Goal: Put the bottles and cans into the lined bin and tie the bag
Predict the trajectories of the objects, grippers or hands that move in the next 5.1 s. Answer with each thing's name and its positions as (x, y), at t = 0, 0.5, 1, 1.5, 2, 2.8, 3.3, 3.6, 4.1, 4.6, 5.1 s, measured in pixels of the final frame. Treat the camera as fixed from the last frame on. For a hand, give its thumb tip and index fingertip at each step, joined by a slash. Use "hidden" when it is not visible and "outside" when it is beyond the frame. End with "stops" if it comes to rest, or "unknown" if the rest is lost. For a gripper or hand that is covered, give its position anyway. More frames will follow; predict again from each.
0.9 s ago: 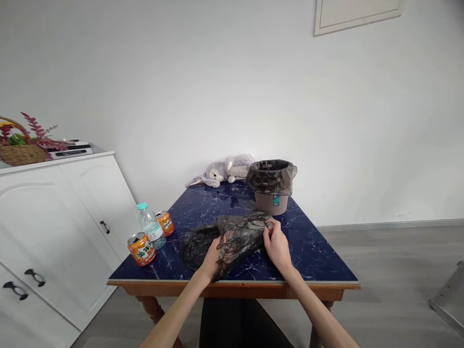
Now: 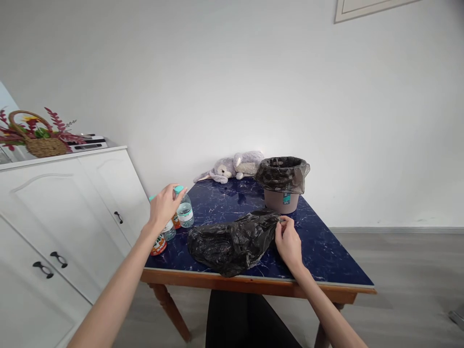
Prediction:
loose black plastic bag: (233, 245) (234, 244) (233, 247) (236, 266) (236, 268) (231, 264) (237, 254) (239, 247) (244, 245) (238, 239) (253, 238)
left hand: (185, 190)/(180, 188) (190, 188)/(184, 189) (194, 192)/(186, 185) (222, 240)/(226, 244) (233, 239)/(228, 230) (205, 264)/(211, 251) (228, 240)/(228, 229) (235, 331)/(248, 269) (201, 277)/(216, 265) (202, 209)/(197, 199) (248, 238)/(250, 225)
right hand: (278, 224)/(279, 219) (277, 225)/(276, 221) (274, 227)/(274, 223) (281, 249)/(278, 245) (261, 260)/(257, 245) (254, 251)/(252, 243) (258, 241)/(262, 228) (266, 238)/(270, 225) (274, 262)/(268, 237) (275, 238)/(276, 245) (274, 232)/(272, 229)

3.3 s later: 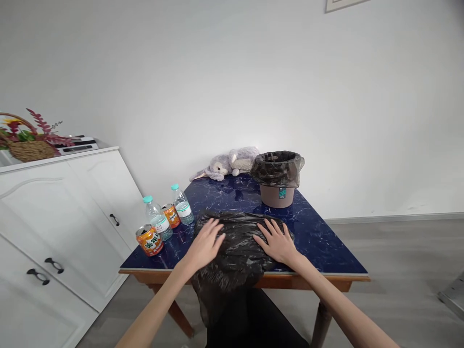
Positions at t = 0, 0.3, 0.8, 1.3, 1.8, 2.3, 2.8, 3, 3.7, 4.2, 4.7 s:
loose black plastic bag: (233, 251) (236, 244) (240, 243) (233, 237) (249, 235) (245, 232) (240, 232) (237, 234) (237, 237) (244, 242) (250, 245)
left hand: (224, 239)/(224, 227) (233, 327)/(244, 266) (198, 276)/(213, 263) (195, 209)/(191, 199) (244, 235)/(246, 222) (231, 232)/(232, 220) (217, 232)/(218, 222) (204, 239)/(207, 229) (201, 270)/(204, 246) (200, 265)/(206, 269) (244, 325)/(258, 312)
right hand: (254, 237)/(258, 224) (262, 234)/(266, 221) (270, 258)/(264, 233) (271, 234)/(272, 240) (270, 228)/(268, 224) (269, 236)/(269, 225) unknown

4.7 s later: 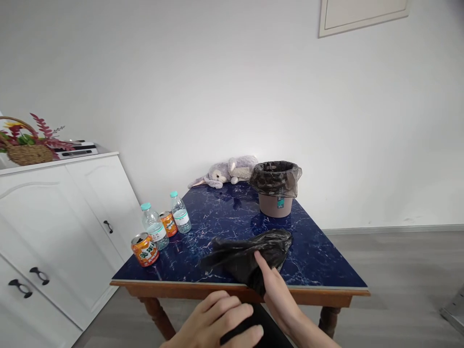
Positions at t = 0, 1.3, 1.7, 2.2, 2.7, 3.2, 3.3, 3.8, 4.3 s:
loose black plastic bag: (250, 256) (273, 249) (269, 251) (270, 252) (269, 249) (269, 249) (269, 248) (283, 235) (288, 237)
left hand: (244, 343)/(259, 329) (263, 264)/(268, 245) (249, 261)/(252, 247) (259, 245)/(258, 226) (272, 267)/(279, 242) (260, 266)/(266, 246) (248, 257)/(255, 243) (213, 252)/(214, 242) (212, 254)/(213, 245)
right hand: (257, 253)/(247, 251) (271, 281)/(262, 263) (287, 259)/(280, 262) (283, 238)/(285, 244) (257, 257)/(257, 238) (264, 259)/(263, 243) (263, 257)/(263, 242) (284, 242)/(283, 231) (265, 262)/(256, 262)

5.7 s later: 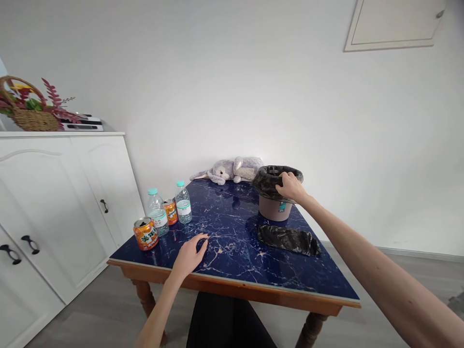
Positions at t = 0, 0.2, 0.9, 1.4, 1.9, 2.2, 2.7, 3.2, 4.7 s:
clear bottle with teal cap: (157, 214) (157, 214) (157, 214) (157, 214) (157, 214) (157, 214) (157, 214) (157, 214) (243, 194)
clear bottle with teal cap: (183, 203) (183, 203) (183, 203) (183, 203) (183, 203) (183, 203) (186, 203) (229, 174) hidden
small mauve bin: (276, 199) (264, 200) (233, 224) stops
black bin liner: (278, 182) (264, 182) (233, 202) (237, 203) stops
left hand: (209, 242)/(210, 237) (208, 241)/(210, 238) (207, 242)/(210, 238) (207, 242)/(210, 238) (178, 234)/(180, 232) (177, 197)/(175, 191) (193, 188)/(192, 183) (224, 158)/(220, 149) (239, 185)/(241, 179)
right hand: (278, 185)/(279, 178) (270, 185)/(270, 178) (251, 207)/(249, 198) (277, 247)/(276, 252) (274, 255)/(272, 260) (274, 255)/(271, 260) (273, 254)/(270, 258) stops

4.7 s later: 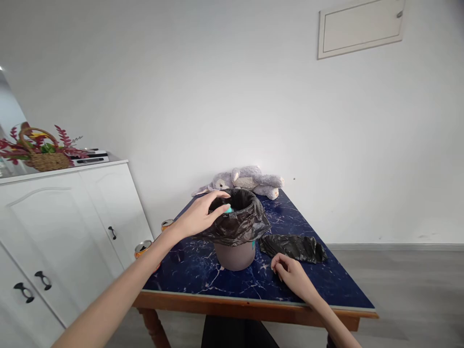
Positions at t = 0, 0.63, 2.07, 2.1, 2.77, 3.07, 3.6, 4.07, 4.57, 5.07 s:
orange soda can: (145, 252) (145, 252) (155, 229) (155, 228) (234, 208) stops
orange soda can: (167, 226) (172, 234) (225, 211) (225, 211) hidden hidden hidden hidden hidden hidden
left hand: (225, 201)/(229, 194) (181, 227)/(176, 220) unknown

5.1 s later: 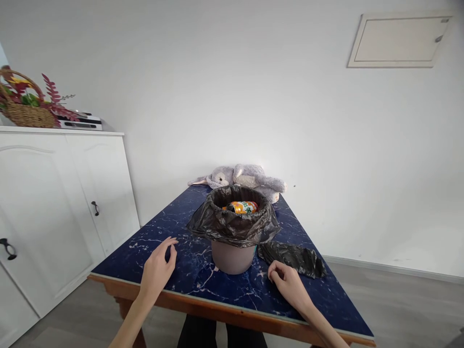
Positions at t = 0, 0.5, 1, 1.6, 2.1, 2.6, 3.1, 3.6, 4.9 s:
black bin liner: (234, 217) (234, 217) (234, 217) (234, 217) (234, 208) (237, 200) (239, 219) (237, 222) (240, 212)
left hand: (176, 248)/(178, 242) (176, 249)/(178, 249) (176, 247)/(178, 250) (182, 245)/(182, 245) (208, 187)/(210, 197) (207, 183)/(206, 183) (203, 200)/(200, 196) (210, 175)/(209, 184) (217, 205)/(216, 195)
right hand: (273, 273)/(270, 279) (272, 270)/(270, 278) (272, 269)/(271, 277) (269, 252)/(265, 259) (267, 193)/(274, 206) (279, 195)/(287, 200) (299, 227)/(304, 226) (274, 192)/(280, 202) (271, 209)/(262, 203)

